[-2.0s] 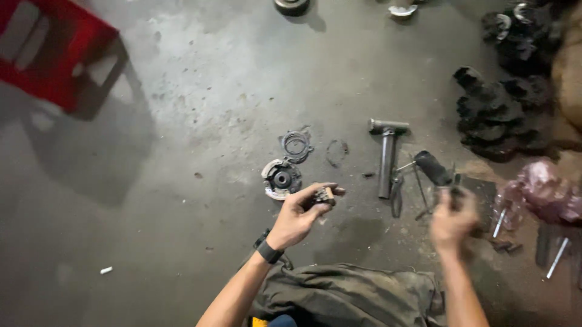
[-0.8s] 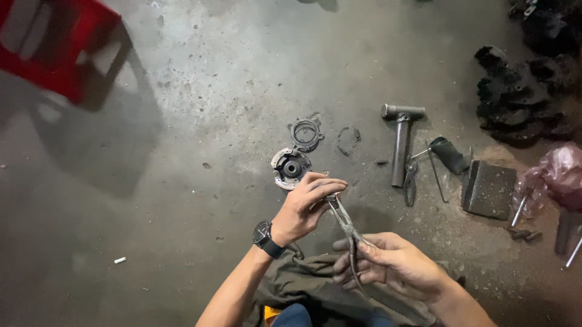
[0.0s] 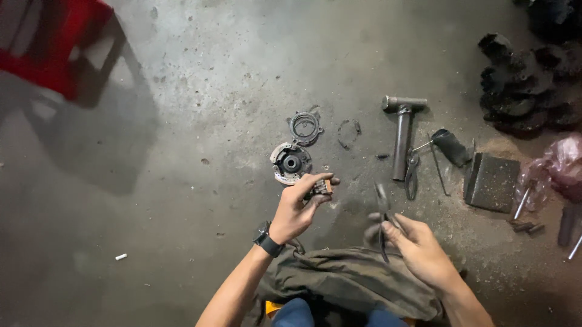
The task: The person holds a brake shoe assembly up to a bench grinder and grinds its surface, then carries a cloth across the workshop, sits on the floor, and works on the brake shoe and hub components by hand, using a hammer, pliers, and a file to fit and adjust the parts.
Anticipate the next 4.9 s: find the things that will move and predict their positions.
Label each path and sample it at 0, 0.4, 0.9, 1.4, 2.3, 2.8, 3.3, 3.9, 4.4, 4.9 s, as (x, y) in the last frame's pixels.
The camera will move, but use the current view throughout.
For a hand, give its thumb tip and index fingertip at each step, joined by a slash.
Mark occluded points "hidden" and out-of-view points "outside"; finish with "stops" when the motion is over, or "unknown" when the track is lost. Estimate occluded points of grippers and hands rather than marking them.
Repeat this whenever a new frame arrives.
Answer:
small curved brake shoe: (322, 187) (328, 197) (342, 214) (343, 217) (339, 176) (343, 168) (341, 169) (338, 172) (332, 174) (324, 172)
long-nose metal pliers: (385, 218) (386, 211) (381, 220) (377, 228) (373, 217) (366, 222) stops
thin dark metal file: (473, 162) (473, 162) (473, 162) (473, 162) (473, 162) (473, 162) (476, 160) (460, 161) (503, 182) (367, 165)
left hand: (324, 199)/(330, 179) (330, 207)/(338, 196) (339, 224)/(348, 213) (341, 225)/(351, 211) (343, 182)/(340, 171) (336, 180)/(342, 160) (326, 180)/(341, 161) (326, 181)/(336, 162) (317, 181)/(333, 166) (312, 183)/(325, 165)
right hand: (383, 225)/(371, 224) (382, 226)/(378, 215) (395, 238)/(388, 216) (399, 243)/(389, 217) (374, 229)/(386, 213) (419, 191)/(421, 187) (467, 169)/(468, 168) (463, 177)/(464, 176) (504, 188)/(508, 191) (379, 156)/(375, 158)

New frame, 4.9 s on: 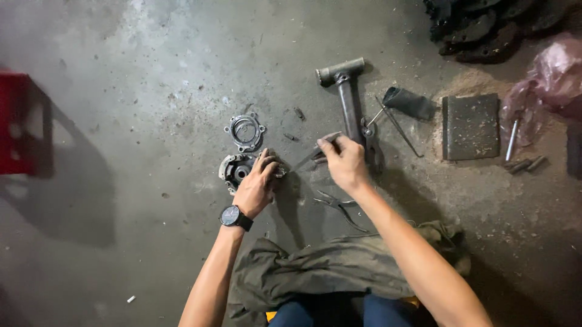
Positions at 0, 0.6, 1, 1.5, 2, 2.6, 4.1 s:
small curved brake shoe: (278, 171) (281, 171) (286, 162) hidden hidden hidden (291, 172)
long-nose metal pliers: (341, 206) (341, 206) (341, 206) (341, 206) (350, 199) (326, 121) (315, 169)
thin dark metal file: (309, 156) (299, 149) (289, 135) (279, 138) (296, 142) (292, 145) (270, 144)
left hand: (268, 186)/(277, 164) (276, 181)/(280, 163) (292, 157)/(286, 142) (294, 162)/(285, 155) (296, 167)/(292, 156) (296, 168)/(291, 159) (285, 163)/(277, 166)
right hand: (322, 142)/(321, 144) (300, 134)/(305, 134) (285, 129)/(294, 126) (318, 178)/(325, 159) (344, 205)/(354, 187) (330, 128)/(322, 106) (308, 186)/(306, 181)

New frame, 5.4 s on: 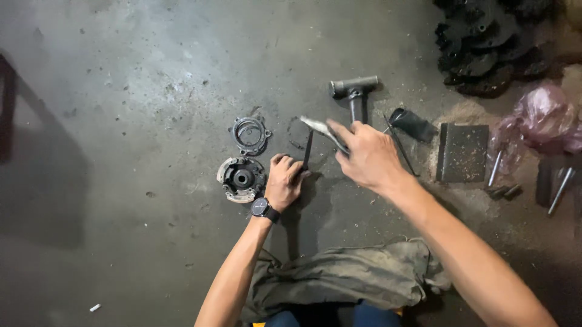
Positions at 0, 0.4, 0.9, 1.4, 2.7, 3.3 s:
small curved brake shoe: hidden hidden (291, 188) (298, 178) hidden (311, 177)
long-nose metal pliers: (333, 135) (358, 140) (319, 187) (343, 177) (389, 87) (357, 159)
thin dark metal file: (307, 152) (306, 166) (275, 156) (284, 145) (304, 153) (321, 155)
left hand: (305, 174)/(303, 166) (306, 180)/(304, 171) (286, 179)/(280, 173) (299, 166)/(295, 161) (300, 180)/(302, 165) (314, 181)/(309, 168)
right hand: (343, 147)/(337, 115) (355, 152)/(353, 130) (312, 198)/(310, 194) (335, 191)/(332, 187) (376, 89)/(378, 78) (336, 163)/(340, 154)

